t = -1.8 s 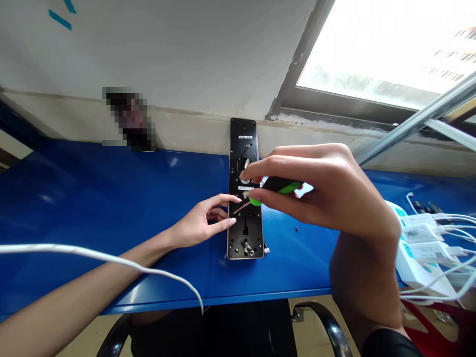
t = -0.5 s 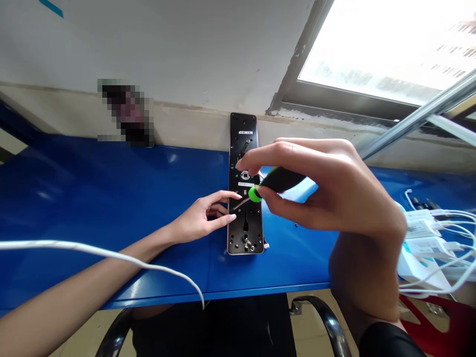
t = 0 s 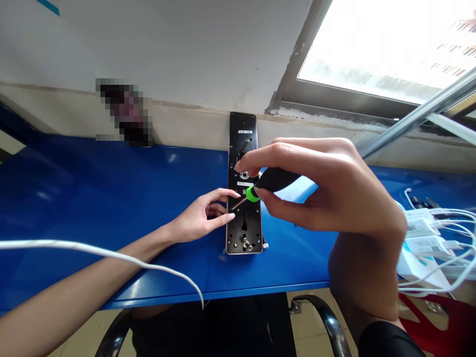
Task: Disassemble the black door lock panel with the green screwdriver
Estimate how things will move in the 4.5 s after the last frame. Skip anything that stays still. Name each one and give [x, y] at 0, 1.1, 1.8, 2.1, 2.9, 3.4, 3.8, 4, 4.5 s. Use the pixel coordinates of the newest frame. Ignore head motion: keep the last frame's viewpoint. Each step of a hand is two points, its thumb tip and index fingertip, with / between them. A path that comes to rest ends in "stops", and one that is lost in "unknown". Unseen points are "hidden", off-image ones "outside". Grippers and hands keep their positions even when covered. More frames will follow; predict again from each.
green and black screwdriver: [266, 185] [268, 184] [350, 172] [387, 179] [391, 182] [369, 179] [335, 151] [312, 147] [301, 155]
small black screw: [233, 209] [232, 208] [263, 205] [275, 211] [296, 221] [288, 220] stops
left hand: [236, 216]/[238, 197] [236, 215]/[238, 200] [265, 212]/[265, 209] [289, 216]/[285, 225] [288, 218]/[287, 223] [282, 206]/[285, 204] [257, 199]/[260, 185] [252, 198]/[255, 184] [252, 198]/[253, 188]
right hand: [268, 192]/[235, 183] [277, 195]/[242, 180] [338, 184]/[322, 156] [379, 183]/[356, 156] [381, 187]/[364, 161] [360, 189]/[339, 159] [326, 159]/[316, 138] [305, 157]/[295, 140] [287, 160]/[289, 155]

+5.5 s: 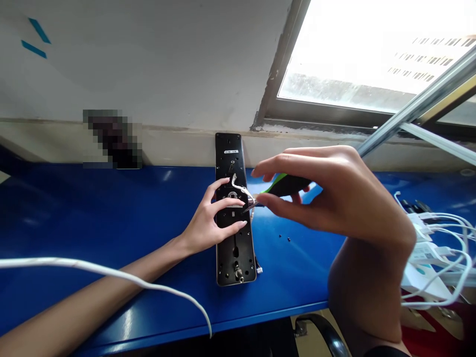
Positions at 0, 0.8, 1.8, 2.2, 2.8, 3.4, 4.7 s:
green and black screwdriver: [277, 189] [284, 188] [282, 187] [281, 189] [283, 185] [283, 185] [336, 197]
small black screw: [244, 211] [249, 212] [250, 213] [250, 213] [249, 214] [249, 214] [282, 231]
left hand: [242, 223]/[242, 206] [243, 222]/[242, 206] [243, 223]/[243, 203] [242, 223]/[242, 205] [242, 222]/[242, 207] [242, 222]/[242, 208] [277, 232]/[272, 242]
right hand: [266, 201]/[257, 186] [280, 194]/[250, 162] [267, 188]/[254, 176] [267, 190]/[254, 181] [272, 197]/[249, 174] [277, 196]/[251, 171] [331, 196]/[313, 179]

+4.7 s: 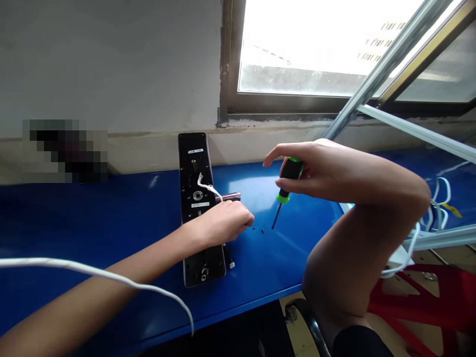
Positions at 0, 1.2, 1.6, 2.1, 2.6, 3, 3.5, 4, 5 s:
green and black screwdriver: [286, 183] [288, 184] [242, 186] [199, 164] [189, 163] [183, 166] [180, 171] [173, 176] [183, 178]
black door lock panel: [199, 206] [199, 206] [199, 206] [199, 207] [199, 218] [202, 223] stops
small black screw: hidden hidden hidden hidden hidden hidden hidden [146, 213] [157, 213]
left hand: [246, 225]/[242, 235] [249, 227]/[253, 229] [205, 218]/[212, 212] [196, 214]/[191, 175] [197, 229]/[204, 194] [198, 233]/[207, 197] [192, 229]/[204, 200] [190, 226]/[198, 210] [190, 226]/[197, 208]
right hand: [281, 184]/[266, 169] [280, 186]/[264, 171] [236, 194]/[217, 175] [198, 173]/[175, 147] [187, 172]/[164, 150] [179, 178]/[157, 157] [173, 178]/[159, 165] [164, 179]/[158, 164] [180, 178]/[156, 163]

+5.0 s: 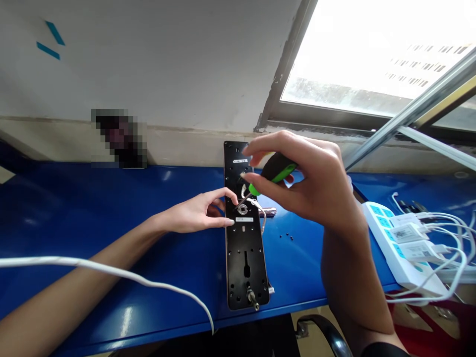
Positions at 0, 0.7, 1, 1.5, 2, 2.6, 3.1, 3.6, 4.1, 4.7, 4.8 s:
right hand: [258, 177]/[248, 160] [262, 178]/[242, 149] [257, 177]/[242, 155] [263, 182]/[237, 152] [254, 182]/[244, 165] [263, 185]/[243, 163] [260, 180]/[256, 173] [260, 190]/[252, 169] [255, 188]/[252, 168] [260, 190]/[247, 163] [260, 186]/[250, 162]

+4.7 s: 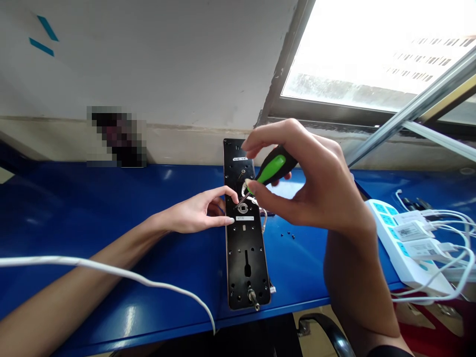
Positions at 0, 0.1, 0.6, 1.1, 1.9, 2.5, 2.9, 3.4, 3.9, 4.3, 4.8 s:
right hand: [260, 188]/[246, 160] [260, 184]/[249, 158] [269, 185]/[253, 159] [266, 187]/[250, 160] [260, 191]/[236, 165] [267, 188]/[241, 148] [260, 185]/[238, 151] [257, 182]/[241, 151] [269, 185]/[244, 154] [266, 186]/[241, 155] [262, 187]/[237, 162]

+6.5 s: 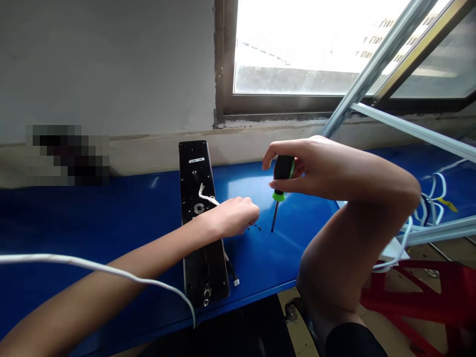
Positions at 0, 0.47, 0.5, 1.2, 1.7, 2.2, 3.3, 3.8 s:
green and black screwdriver: [281, 182] [285, 181] [285, 182] [277, 183] [236, 182] [169, 158] [168, 167] [154, 172]
black door lock panel: [201, 220] [201, 220] [201, 220] [201, 220] [201, 220] [203, 222] [206, 223] [207, 228]
left hand: [240, 223]/[241, 232] [246, 227]/[254, 228] [246, 228]/[254, 229] [248, 218]/[248, 224] [196, 206]/[200, 201] [188, 214]/[188, 198] [191, 222]/[192, 204] [193, 226]/[194, 208]
right hand: [274, 186]/[268, 174] [276, 185]/[271, 171] [276, 185]/[271, 170] [269, 186]/[264, 173] [232, 196]/[216, 172] [164, 167]/[155, 142] [159, 177]/[138, 134] [147, 181]/[121, 144]

